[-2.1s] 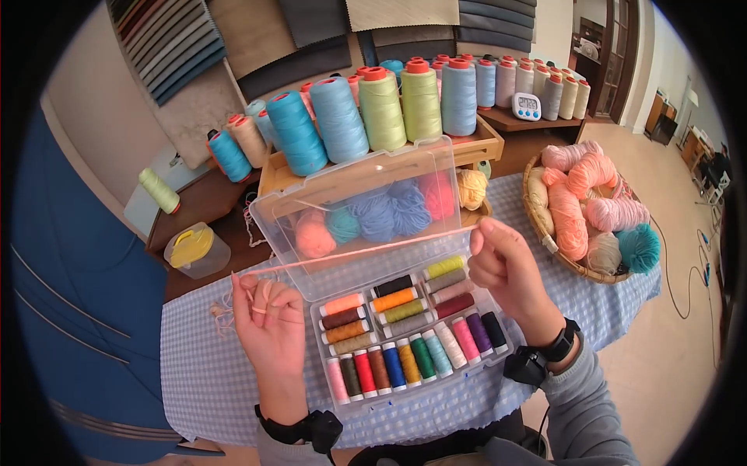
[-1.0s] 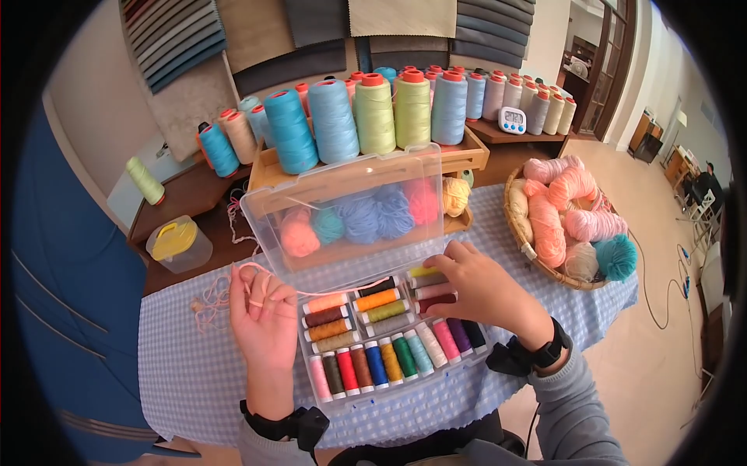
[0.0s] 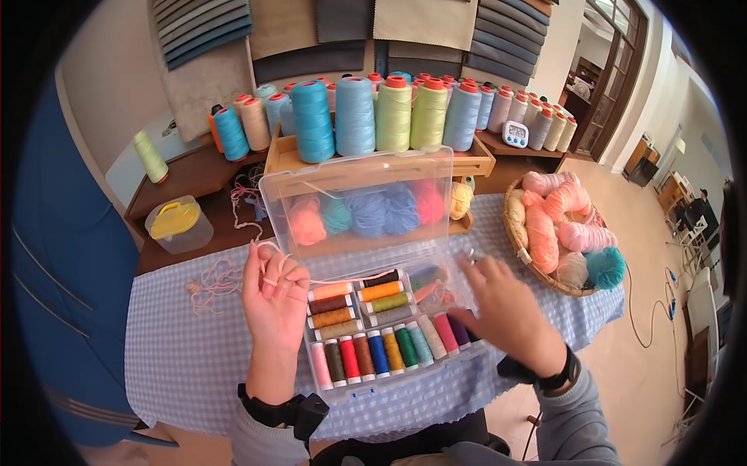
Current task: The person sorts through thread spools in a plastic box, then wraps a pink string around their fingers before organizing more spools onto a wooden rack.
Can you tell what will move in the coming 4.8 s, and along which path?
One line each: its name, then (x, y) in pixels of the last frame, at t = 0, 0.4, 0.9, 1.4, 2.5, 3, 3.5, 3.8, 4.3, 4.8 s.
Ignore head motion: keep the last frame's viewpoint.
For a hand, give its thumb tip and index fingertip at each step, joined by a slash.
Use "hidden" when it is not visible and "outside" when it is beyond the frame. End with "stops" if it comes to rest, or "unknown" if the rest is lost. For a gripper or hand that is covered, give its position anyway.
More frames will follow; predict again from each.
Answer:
bunch of aqua, white, pink, purple and black spools: (445, 334) (419, 337) (442, 327) (477, 260) (475, 277) stops
bunch of pink, red, brown, blue and green spools: (364, 355) (364, 355) (364, 355) (364, 355) (364, 355) (340, 361) (356, 361) (376, 359) (387, 356) (486, 260)
mustard thread spool: (392, 351) (392, 351) (392, 351) (392, 351) hidden hidden (417, 324) (420, 325) (427, 326) (433, 328)
right hand: (456, 310)/(467, 258) (414, 346)/(433, 292) (433, 335)/(425, 303) (491, 276)/(477, 253) (399, 352)/(352, 328) (361, 369)/(319, 358) (374, 365)/(354, 362) (390, 354)/(376, 351) (398, 354)/(389, 348) (486, 264)/(489, 249)

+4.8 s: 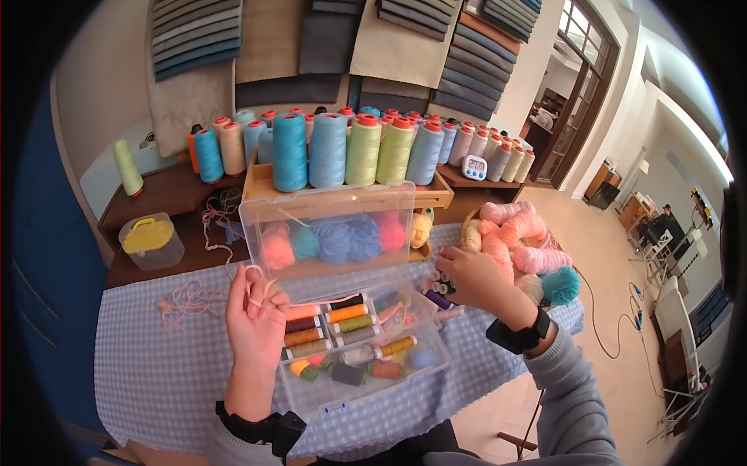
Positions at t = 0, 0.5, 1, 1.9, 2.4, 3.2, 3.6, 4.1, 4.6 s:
bunch of black, orange, olive and gray spools: (351, 318) (351, 318) (351, 318) (351, 318) (345, 320) (437, 268) (437, 279) (434, 288) (434, 288)
right hand: (445, 287)/(447, 273) (443, 283)/(437, 254) (406, 356)/(406, 339) (371, 338)/(360, 309) (359, 337)/(348, 310) (440, 282)/(439, 257) (431, 267)/(428, 249) (322, 338)/(306, 315) (313, 349)/(300, 315)

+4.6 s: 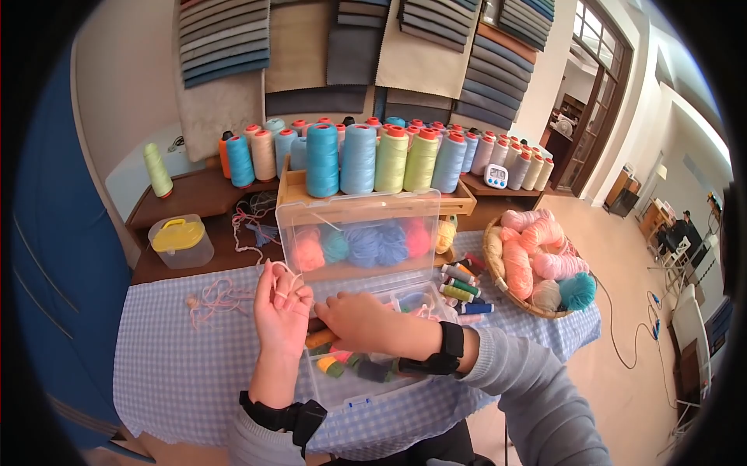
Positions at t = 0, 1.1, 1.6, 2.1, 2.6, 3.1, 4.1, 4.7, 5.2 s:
pink yarn string: (289, 280) (314, 300) (388, 337) (389, 323) (408, 329) (402, 324) (396, 332) (403, 328) (394, 338)
bunch of peach, brown, ochre and tan spools: (322, 331) (446, 259) (439, 262) stops
left hand: (266, 263)/(275, 274) (287, 267)/(298, 280) (387, 337)/(392, 348) (376, 319)/(383, 317) (392, 377)/(395, 306) (393, 358)/(389, 293) (388, 348)/(388, 286) (397, 355)/(397, 294) (392, 350)/(399, 296)
right hand: (340, 346)/(330, 314) (459, 267)/(455, 247) (400, 355)/(367, 327) (411, 305)/(405, 317) (415, 303)/(408, 313) (413, 310)/(417, 310) (412, 335)/(387, 313) (414, 314)/(412, 317) (403, 338)/(403, 341)

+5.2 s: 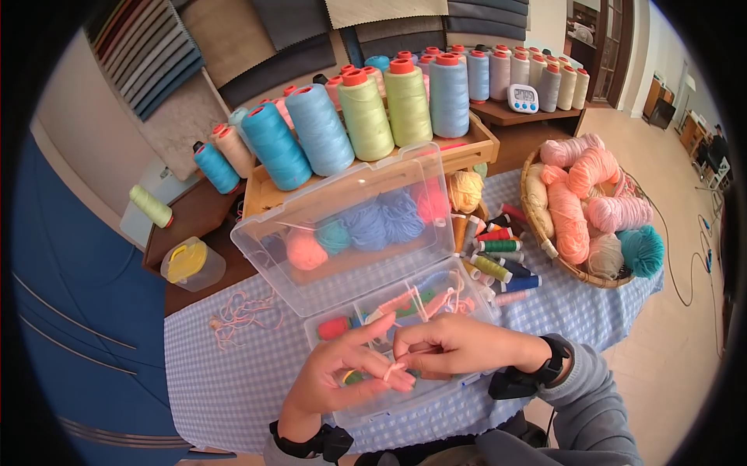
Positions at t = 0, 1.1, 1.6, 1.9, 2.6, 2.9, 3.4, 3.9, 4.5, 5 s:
pink yarn string: (393, 368) (395, 366) (395, 364) (393, 361) (399, 361) (401, 348) (386, 347) (389, 354) (383, 323) (367, 334)
left hand: (388, 387)/(392, 317) (388, 381)/(396, 327) (390, 374)/(385, 354) (391, 373)/(386, 348) (392, 373)/(391, 359) (395, 370)/(390, 361) (375, 360)/(366, 356) (385, 377)/(370, 363) (349, 344)/(355, 328) (308, 316)/(317, 292)
right hand: (408, 362)/(410, 364) (410, 368)/(409, 362) (409, 363)/(406, 360) (409, 367)/(410, 359) (415, 371)/(419, 363) (416, 341)/(414, 342) (408, 340)/(406, 341) (406, 344)/(403, 349) (410, 311)/(405, 327) (381, 332)/(375, 347)

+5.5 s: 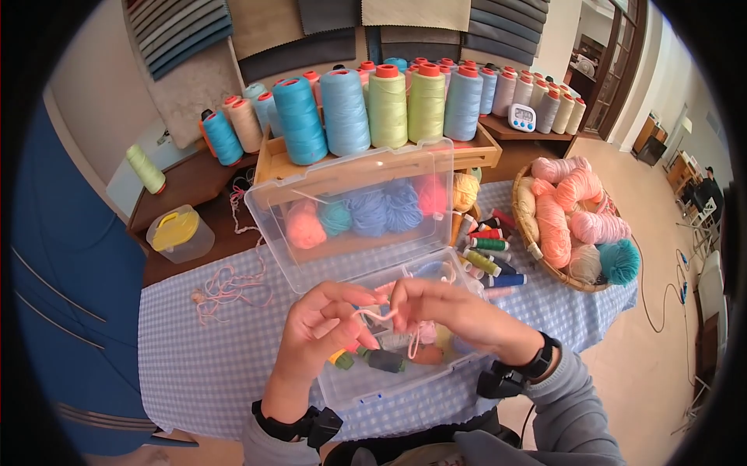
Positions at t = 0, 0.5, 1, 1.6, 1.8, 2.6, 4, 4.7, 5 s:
pink yarn string: (385, 317) (392, 325) (387, 327) (377, 321) (373, 326) (371, 321) (384, 320) (386, 328) (392, 317)
left hand: (358, 324)/(364, 298) (388, 345)/(400, 320) (388, 334)/(396, 306) (376, 328)/(372, 292) (378, 333)/(372, 290) (377, 321)/(375, 287) (382, 321)/(389, 278) (361, 340)/(369, 277) (372, 342)/(381, 276)
right hand: (405, 312)/(403, 318) (396, 315)/(389, 329) (392, 322)/(381, 333) (393, 328)/(389, 337) (386, 340)/(378, 339) (386, 351)/(381, 344) (405, 339)/(404, 333) (393, 334)/(388, 334) (391, 332)/(386, 342)

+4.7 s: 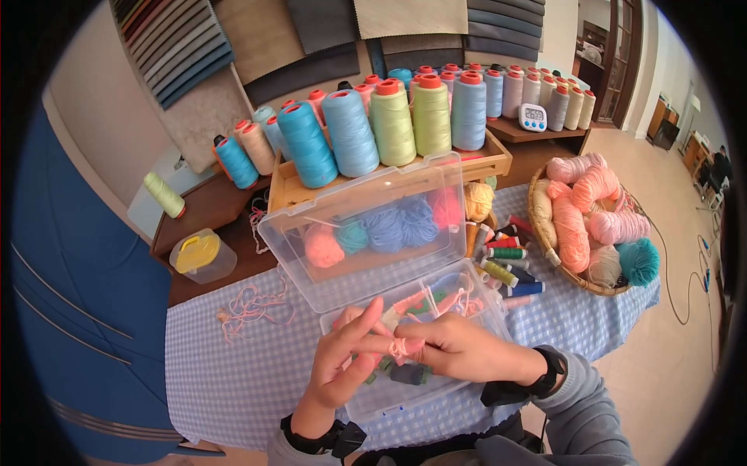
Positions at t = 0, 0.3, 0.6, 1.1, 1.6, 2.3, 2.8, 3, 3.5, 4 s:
pink yarn string: (398, 347) (403, 337) (391, 320) (400, 340) (401, 322) (397, 303) (399, 340) (390, 333) (398, 310) (395, 327)
left hand: (372, 360)/(379, 300) (383, 362)/(390, 299) (386, 327)/(377, 277) (375, 345)/(386, 286) (391, 344)/(390, 288) (400, 340)/(364, 266) (390, 342)/(379, 274) (387, 350)/(379, 275) (398, 365)/(375, 274) (412, 349)/(393, 278)
right hand: (406, 352)/(401, 352) (403, 351)/(400, 360) (411, 343)/(408, 347) (412, 336)/(409, 343) (407, 340)/(405, 355) (416, 323)/(412, 332) (420, 322)/(414, 330) (416, 336)/(408, 339) (414, 338)/(401, 333) (415, 331)/(414, 340)

